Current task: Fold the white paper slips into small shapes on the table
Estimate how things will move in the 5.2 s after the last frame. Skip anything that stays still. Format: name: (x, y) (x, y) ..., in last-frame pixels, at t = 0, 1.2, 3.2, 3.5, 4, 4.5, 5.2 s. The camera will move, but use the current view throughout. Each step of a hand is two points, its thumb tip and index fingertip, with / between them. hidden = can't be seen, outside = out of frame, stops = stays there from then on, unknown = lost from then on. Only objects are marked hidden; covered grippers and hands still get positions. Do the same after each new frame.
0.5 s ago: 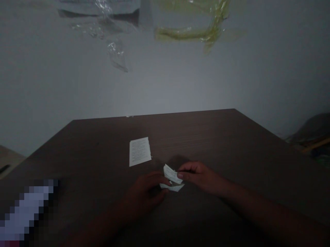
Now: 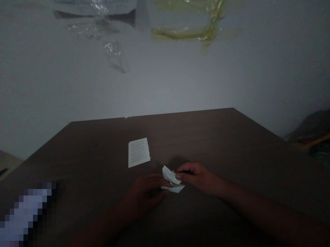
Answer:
left hand: (165, 191)/(172, 188) (165, 193)/(171, 187) (162, 190)/(165, 177) (163, 190)/(165, 176) (162, 192)/(165, 177) (162, 192)/(165, 178) (161, 193)/(173, 191)
right hand: (172, 177)/(174, 180) (173, 179)/(176, 182) (173, 180)/(177, 186) (173, 180)/(175, 186) (173, 182)/(176, 188) (173, 184)/(176, 190) (171, 182)/(175, 188)

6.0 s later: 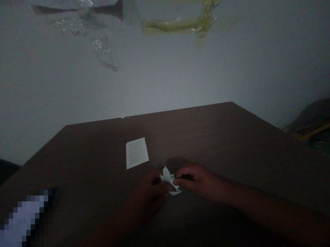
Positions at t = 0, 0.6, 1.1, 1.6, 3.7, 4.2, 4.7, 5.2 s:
folded white paper slip: (170, 180) (169, 185) (169, 180) (168, 184) (174, 147) (172, 143) stops
white printed paper slip: (137, 153) (137, 153) (137, 153) (137, 153) (140, 153) (143, 159) (142, 157) (141, 154)
stack of white printed paper slips: (137, 153) (137, 153) (137, 153) (137, 153) (140, 153) (143, 159) (142, 157) (141, 154)
left hand: (163, 195)/(175, 192) (161, 194)/(164, 178) (160, 188)/(163, 173) (158, 191)/(167, 179) (143, 162)/(144, 154) (140, 174)/(149, 161) unknown
right hand: (171, 184)/(175, 189) (171, 192)/(173, 192) (174, 188)/(172, 190) (176, 188)/(175, 193) (179, 163)/(172, 151) (178, 170)/(169, 154) (169, 169)/(163, 156) (155, 168)/(150, 157)

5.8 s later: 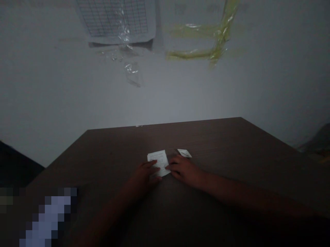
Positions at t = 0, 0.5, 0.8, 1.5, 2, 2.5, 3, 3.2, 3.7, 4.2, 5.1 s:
white printed paper slip: (159, 163) (159, 165) (159, 166) (160, 166) (159, 163) (159, 165) (165, 179) (165, 176) (159, 178) (173, 191) (191, 197)
stack of white printed paper slips: (159, 163) (159, 165) (159, 166) (160, 166) (159, 162) (158, 151) (159, 158) stops
left hand: (157, 178)/(160, 172) (156, 184)/(159, 172) (157, 183)/(159, 173) (159, 180)/(159, 174) (153, 167)/(155, 166) (160, 184)/(167, 179) (166, 202)/(173, 203) (164, 197)/(172, 199) (164, 195)/(176, 190) (185, 204)/(188, 197) (173, 201)/(186, 196)
right hand: (169, 173)/(164, 171) (170, 174)/(164, 170) (170, 176)/(165, 171) (169, 178)/(165, 176) (169, 181)/(162, 179) (170, 181)/(165, 178) (169, 176)/(159, 155) (169, 174)/(160, 157) (175, 182)/(164, 182) (180, 194)/(183, 192) (201, 185)/(203, 189)

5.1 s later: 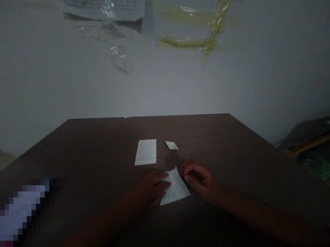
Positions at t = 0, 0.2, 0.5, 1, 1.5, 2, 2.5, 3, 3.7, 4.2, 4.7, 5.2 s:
left hand: (157, 192)/(170, 187) (157, 192)/(171, 188) (156, 192)/(167, 183) (157, 193)/(166, 183) (154, 195)/(164, 179) (153, 193)/(162, 182) stops
right hand: (184, 176)/(185, 179) (181, 183)/(182, 186) (180, 183)/(176, 185) (184, 191)/(170, 187) (185, 198)/(167, 191) (179, 216)/(163, 193) (178, 220)/(163, 194) (178, 220)/(163, 195) (176, 207)/(163, 196) (177, 200)/(167, 197) (175, 193)/(170, 194) (174, 188)/(169, 189)

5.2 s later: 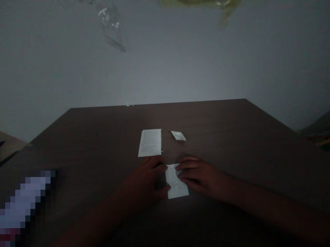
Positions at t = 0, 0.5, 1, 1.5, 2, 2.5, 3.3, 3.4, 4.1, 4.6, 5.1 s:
left hand: (164, 187)/(169, 175) (164, 186)/(169, 174) (163, 187)/(169, 174) (164, 191)/(174, 185) (163, 191)/(173, 186) (162, 191)/(178, 183) (170, 190)/(181, 176) stops
right hand: (180, 180)/(176, 181) (183, 182)/(175, 174) (182, 178)/(176, 174) (185, 182)/(179, 173) (186, 172)/(185, 166) (186, 161)/(189, 158) (185, 165)/(186, 163) (184, 168)/(183, 167) (189, 198)/(191, 207) (183, 167)/(183, 172) (186, 174)/(185, 176)

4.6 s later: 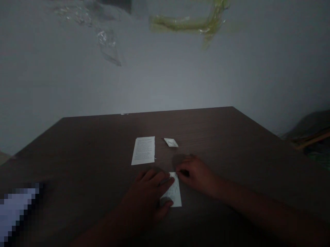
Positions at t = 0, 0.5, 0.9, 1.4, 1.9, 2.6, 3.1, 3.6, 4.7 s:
white printed paper slip: (173, 190) (173, 190) (174, 189) (173, 192) (168, 187) (169, 180) (166, 182) (164, 175) (170, 183)
left hand: (167, 199)/(175, 181) (165, 201)/(175, 181) (166, 200)/(176, 182) (169, 209)/(173, 194) (153, 196)/(171, 183) (158, 190)/(167, 192) (158, 190)/(161, 194) (149, 179)/(153, 180) (161, 195)/(164, 200)
right hand: (177, 174)/(177, 179) (180, 181)/(179, 183) (180, 173)/(179, 173) (178, 199)/(170, 189) (171, 190)/(166, 183) (174, 185)/(170, 190) (167, 191)/(168, 197) (175, 179)/(178, 187) (169, 195)/(172, 201)

